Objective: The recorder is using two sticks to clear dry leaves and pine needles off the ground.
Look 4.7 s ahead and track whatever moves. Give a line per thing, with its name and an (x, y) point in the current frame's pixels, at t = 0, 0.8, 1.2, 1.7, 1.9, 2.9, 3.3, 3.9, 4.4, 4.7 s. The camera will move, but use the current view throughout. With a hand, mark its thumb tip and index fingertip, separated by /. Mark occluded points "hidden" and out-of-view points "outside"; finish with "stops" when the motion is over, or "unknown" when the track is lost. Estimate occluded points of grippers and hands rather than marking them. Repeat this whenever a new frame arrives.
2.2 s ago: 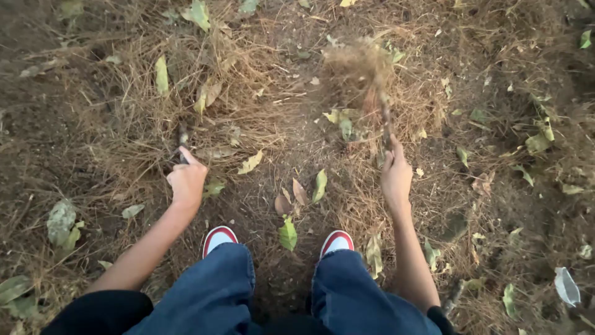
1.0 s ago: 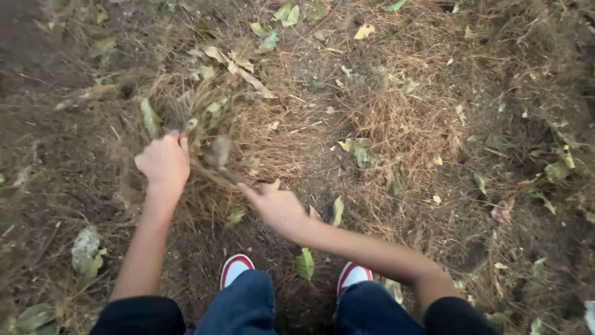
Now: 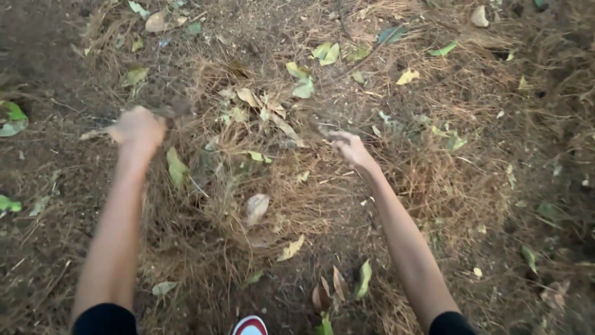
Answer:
short thick stick: (167, 121) (114, 176) (172, 206) (187, 184) (193, 181) (210, 183) (213, 184) stops
long thin stick: (325, 131) (252, 166) (224, 229) (223, 224) (234, 227) (308, 203) (346, 215) (332, 224) (326, 221) (317, 205)
pile of pine needles and dry leaves: (228, 172) (194, 157) (199, 181) (208, 165) (212, 162) (212, 159) (215, 157) (219, 156) (219, 155) (216, 159)
crumpled pale blue wrapper: hidden (174, 107) (156, 156) (142, 196) (143, 199) (153, 232) stops
left hand: (161, 118)/(143, 121) (114, 180)/(102, 169) (166, 220)/(161, 217) (183, 197)/(185, 199) (187, 194)/(190, 196) (203, 198)/(202, 197) (209, 200)/(210, 203) (211, 204)/(210, 202) (214, 204)/(211, 204) (211, 205)/(209, 197)
right hand: (335, 144)/(330, 134) (275, 194)/(265, 173) (266, 261)/(249, 239) (267, 257)/(240, 234) (283, 265)/(261, 240) (338, 233)/(327, 214) (362, 228)/(350, 210) (359, 252)/(342, 224) (356, 246)/(341, 223) (350, 237)/(330, 216)

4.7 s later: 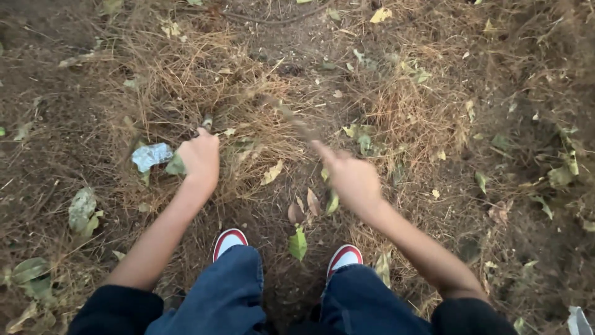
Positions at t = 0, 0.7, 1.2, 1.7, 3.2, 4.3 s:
long thin stick: (302, 128) (283, 124) (333, 124) (311, 141) (354, 132) (311, 126)
long tan dry leaf: hidden hidden (247, 99) (256, 102) (262, 114) (262, 114)
right hand: (333, 156)/(314, 138) (312, 150)/(299, 135) (354, 144)/(341, 121) (341, 164)/(327, 145) (371, 145)/(368, 138) (330, 152)/(324, 138)

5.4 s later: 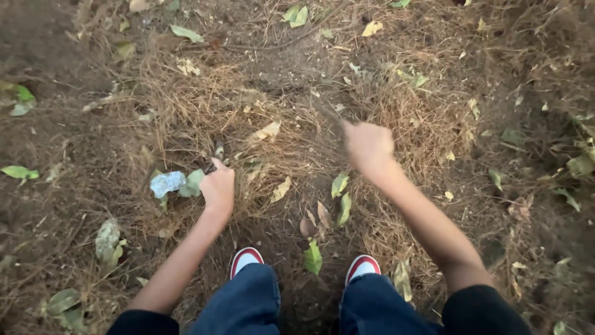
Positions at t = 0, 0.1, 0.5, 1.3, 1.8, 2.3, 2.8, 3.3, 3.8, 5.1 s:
long thin stick: (332, 114) (302, 111) (382, 141) (361, 135) (302, 107) (303, 94) (385, 121) (373, 156) (316, 167) (328, 186)
right hand: (354, 135)/(329, 108) (326, 132)/(312, 114) (381, 172)/(392, 164) (372, 156)/(382, 159) (315, 135)/(313, 125) (311, 109)/(316, 108) (398, 148)/(393, 126) (389, 175)/(377, 159) (352, 184)/(332, 171) (352, 213)/(345, 199)

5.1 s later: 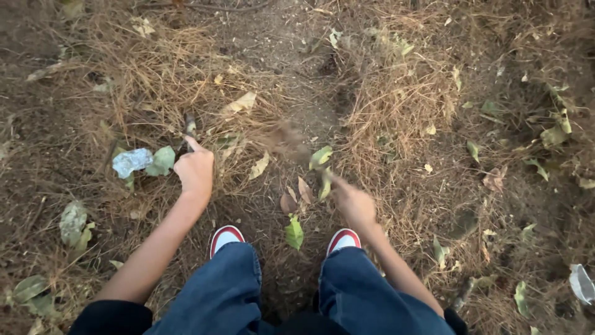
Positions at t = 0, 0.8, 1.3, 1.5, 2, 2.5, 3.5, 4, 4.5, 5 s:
long thin stick: (312, 162) (354, 173) (261, 156) (280, 155) (279, 140) (336, 142) (264, 151) (317, 139) (333, 150) (325, 168)
right hand: (337, 189)/(330, 175) (360, 185)/(355, 167) (298, 179)/(281, 167) (307, 175)/(293, 164) (318, 162)/(294, 142) (353, 168)/(350, 151) (297, 175)/(281, 159) (344, 155)/(330, 140) (352, 165)/(344, 158) (346, 185)/(338, 173)

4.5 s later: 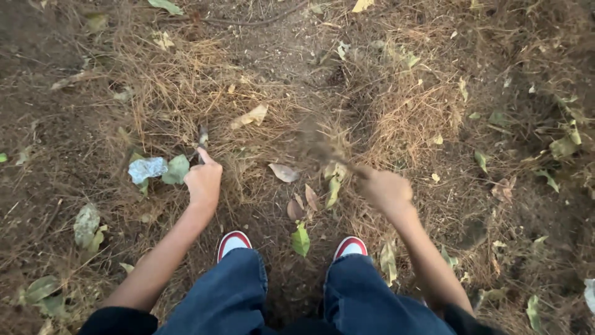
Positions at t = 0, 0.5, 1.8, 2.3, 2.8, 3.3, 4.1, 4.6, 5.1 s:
short thick stick: (203, 140) (202, 139) (202, 140) (203, 144) (209, 140) (210, 141) (209, 147) (237, 147) (198, 117)
long thin stick: (340, 160) (332, 178) (316, 154) (321, 148) (274, 105) (286, 92) (311, 129) (295, 137) (279, 112)
pile of pine needles and dry leaves: (198, 107) (198, 107) (198, 107) (198, 107) (202, 107) (202, 106) (202, 106) (206, 109) (209, 96)
long tan dry leaf: (250, 116) (250, 116) (250, 116) (270, 140) (273, 138) (273, 138) (274, 144) (284, 148) (284, 148)
left hand: (203, 167)/(195, 149) (201, 166)/(194, 146) (199, 166)/(194, 147) (200, 170)/(196, 149) (210, 165)/(204, 147) (210, 165)/(203, 147) (203, 160)/(200, 152) (232, 157)/(228, 150) (190, 145)/(187, 129)
right hand: (359, 176)/(351, 168) (352, 195)/(345, 183) (338, 181)/(330, 165) (343, 163)/(333, 148) (306, 118)/(300, 114) (313, 107)/(302, 100) (331, 144)/(320, 133) (326, 153)/(316, 140) (316, 144)/(303, 122)

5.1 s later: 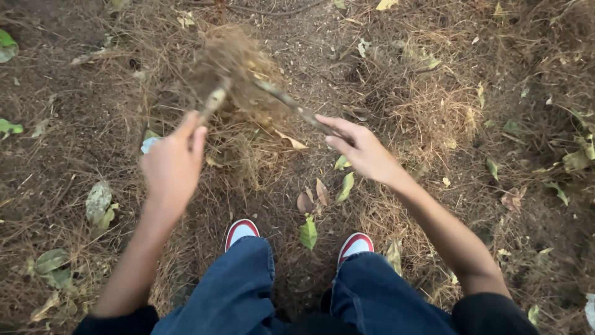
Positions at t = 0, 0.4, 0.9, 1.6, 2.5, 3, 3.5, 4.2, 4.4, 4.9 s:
short thick stick: (211, 104) (114, 99) (186, 125) (201, 125) stops
long thin stick: (293, 105) (224, 114) (246, 120) (329, 132) (322, 104) (341, 125) (302, 121) (282, 153) (340, 142) (295, 156)
pile of pine needles and dry leaves: (223, 84) (189, 95) (204, 99) (210, 98) stops
long tan dry leaf: (291, 140) (291, 140) (291, 140) (291, 140) (291, 140) (291, 140) (291, 140) (296, 140) (331, 113) (348, 121)
left hand: (201, 132)/(198, 116) (109, 124)/(97, 110) (181, 139)/(173, 133) (207, 143)/(207, 137) (206, 152)/(198, 134) stops
right hand: (328, 141)/(317, 117) (262, 141)/(248, 126) (278, 138)/(263, 124) (354, 146)/(344, 132) (339, 113)/(330, 104) (362, 134)/(356, 131) (330, 141)/(311, 123) (318, 179)/(295, 159) (361, 159)/(351, 147) (327, 171)/(305, 155)

